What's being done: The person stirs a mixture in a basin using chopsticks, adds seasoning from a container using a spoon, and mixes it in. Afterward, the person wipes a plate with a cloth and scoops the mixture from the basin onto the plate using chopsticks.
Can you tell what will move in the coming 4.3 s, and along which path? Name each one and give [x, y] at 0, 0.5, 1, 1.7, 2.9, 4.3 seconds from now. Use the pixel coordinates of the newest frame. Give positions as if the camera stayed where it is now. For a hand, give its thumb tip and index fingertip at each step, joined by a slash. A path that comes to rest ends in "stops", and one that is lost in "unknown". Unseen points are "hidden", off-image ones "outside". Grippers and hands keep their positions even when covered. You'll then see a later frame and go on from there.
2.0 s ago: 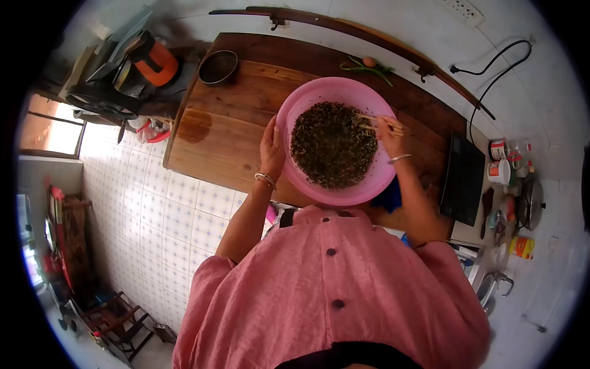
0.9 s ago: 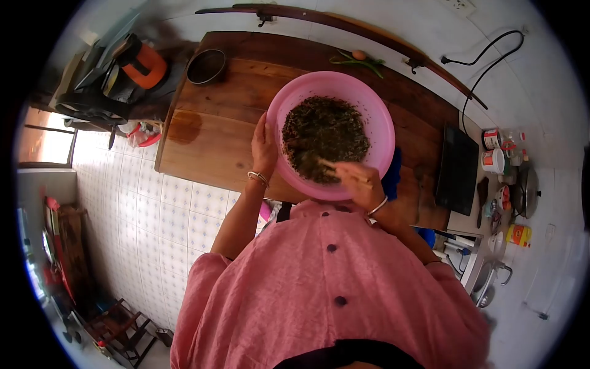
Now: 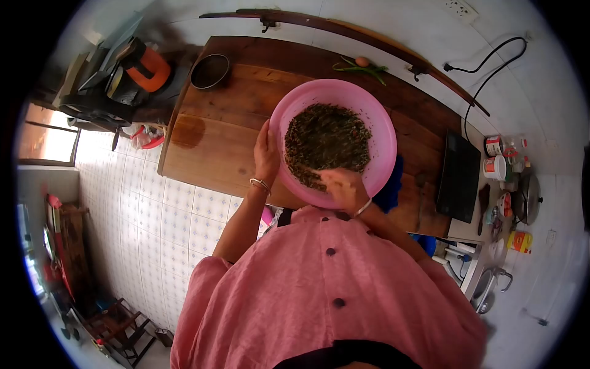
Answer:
pair of wooden chopsticks: [327, 179] [346, 142] [380, 122] [389, 143] [338, 155] [316, 161]
right hand: [325, 176]/[322, 172] [342, 139]/[340, 136] [377, 119]/[374, 120] [389, 138]/[385, 141] [339, 153]/[338, 152] [318, 160]/[317, 157]

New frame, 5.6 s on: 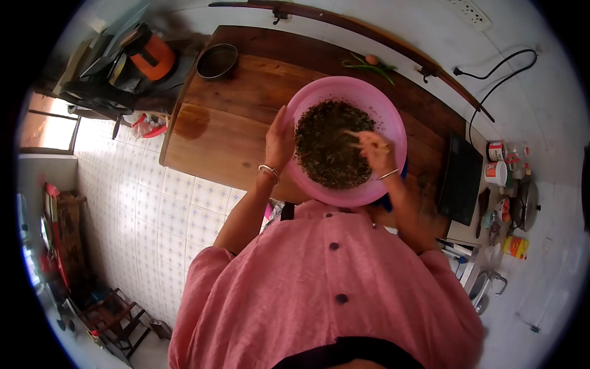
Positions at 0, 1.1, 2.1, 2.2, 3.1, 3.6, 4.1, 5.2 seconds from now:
pair of wooden chopsticks: [364, 141] [390, 135] [343, 89] [335, 85] [295, 152] [293, 159] [325, 162] [362, 166]
left hand: [292, 122]/[285, 107] [291, 121]/[284, 107] [291, 122]/[285, 108] [290, 121]/[284, 107] [278, 118]/[282, 116] [279, 119]/[283, 117] [279, 118]/[282, 116] [287, 117]/[286, 117]
right hand: [363, 137]/[359, 135] [395, 128]/[391, 130] [337, 76]/[340, 86] [326, 73]/[331, 84] [291, 162]/[292, 161] [294, 170]/[293, 168] [323, 160]/[325, 159] [326, 155]/[326, 156]

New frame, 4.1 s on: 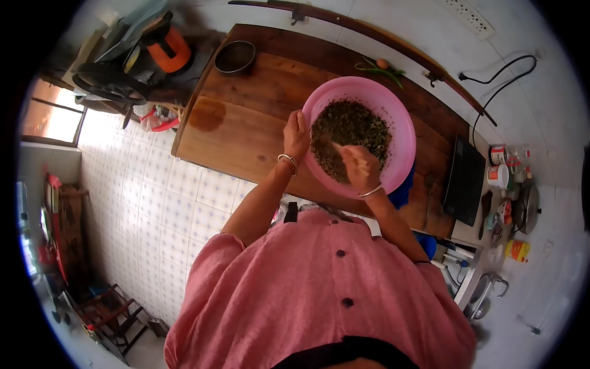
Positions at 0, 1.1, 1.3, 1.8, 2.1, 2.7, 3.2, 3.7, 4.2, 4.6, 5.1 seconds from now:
pair of wooden chopsticks: [345, 153] [376, 160] [382, 161] [348, 159] [393, 128] [369, 88] [382, 178] [406, 125] [351, 155] [389, 120] [359, 139]
left hand: [300, 111]/[302, 111] [308, 111]/[306, 112] [307, 112]/[305, 111] [309, 111]/[307, 109] [309, 111]/[307, 110] [317, 116]/[308, 112] [315, 114]/[307, 109] stops
right hand: [343, 151]/[344, 150] [345, 147]/[345, 149] [381, 160]/[377, 158] [345, 160]/[343, 157] [392, 123]/[389, 124] [371, 87]/[368, 89] [377, 170]/[374, 170] [404, 119]/[399, 121] [354, 154]/[351, 150] [390, 114]/[386, 114] [357, 140]/[355, 135]

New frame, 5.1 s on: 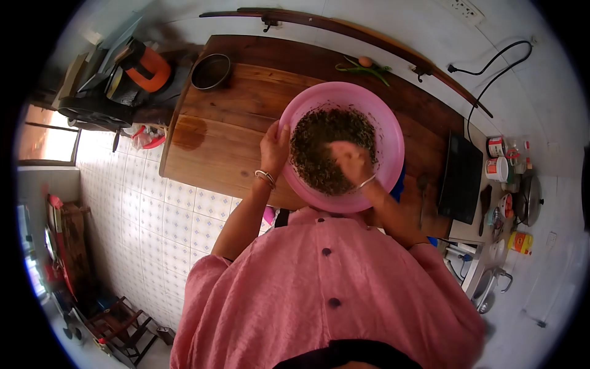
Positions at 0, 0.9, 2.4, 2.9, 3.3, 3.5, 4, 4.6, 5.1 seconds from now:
pair of wooden chopsticks: [336, 150] [376, 158] [377, 138] [334, 114] [399, 147] [406, 138] [405, 145] [404, 156] [398, 163]
right hand: [334, 152]/[332, 146] [376, 158]/[374, 154] [375, 138]/[371, 139] [334, 108]/[332, 112] [400, 139]/[397, 140] [408, 129]/[404, 131] [410, 134]/[406, 139] [412, 143]/[407, 151] [400, 152]/[399, 161]

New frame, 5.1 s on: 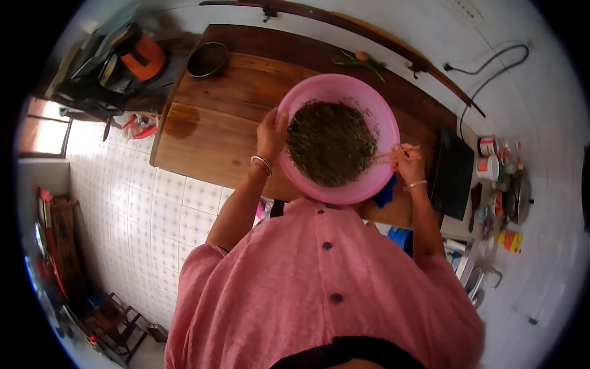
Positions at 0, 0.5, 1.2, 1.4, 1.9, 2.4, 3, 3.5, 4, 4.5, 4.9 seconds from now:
pair of wooden chopsticks: [394, 155] [354, 141] [327, 160] [313, 170] [302, 193] [321, 182] [339, 172] [353, 147] [334, 123] [319, 94] [333, 84]
right hand: [396, 144]/[394, 154] [351, 128]/[347, 133] [318, 153]/[321, 152] [303, 172]/[307, 165] [293, 198]/[296, 187] [317, 186]/[318, 180] [334, 168]/[333, 167] [354, 136]/[349, 141] [330, 111]/[329, 116] [309, 85]/[314, 93] [326, 69]/[328, 79]

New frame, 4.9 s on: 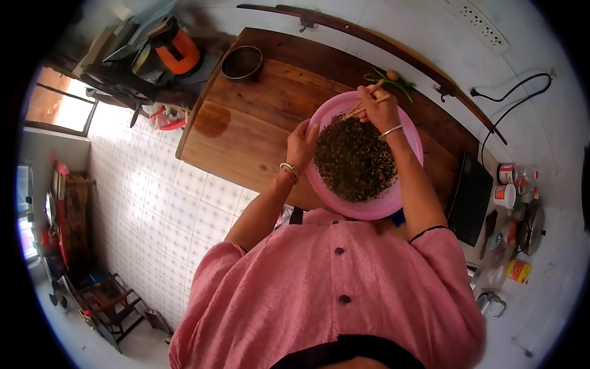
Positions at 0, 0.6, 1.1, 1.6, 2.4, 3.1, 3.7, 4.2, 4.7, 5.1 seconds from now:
pair of wooden chopsticks: [365, 102] [359, 97] [357, 102] [345, 92] [362, 103] [353, 99] [336, 87] [359, 100] [349, 168] [414, 139]
right hand: [359, 88]/[360, 96] [351, 84]/[353, 93] [350, 90]/[352, 97] [338, 82]/[342, 92] [355, 87]/[358, 98] [343, 87]/[346, 96] [325, 82]/[331, 87] [351, 89]/[353, 97] [341, 167]/[340, 162] [410, 131]/[404, 135]

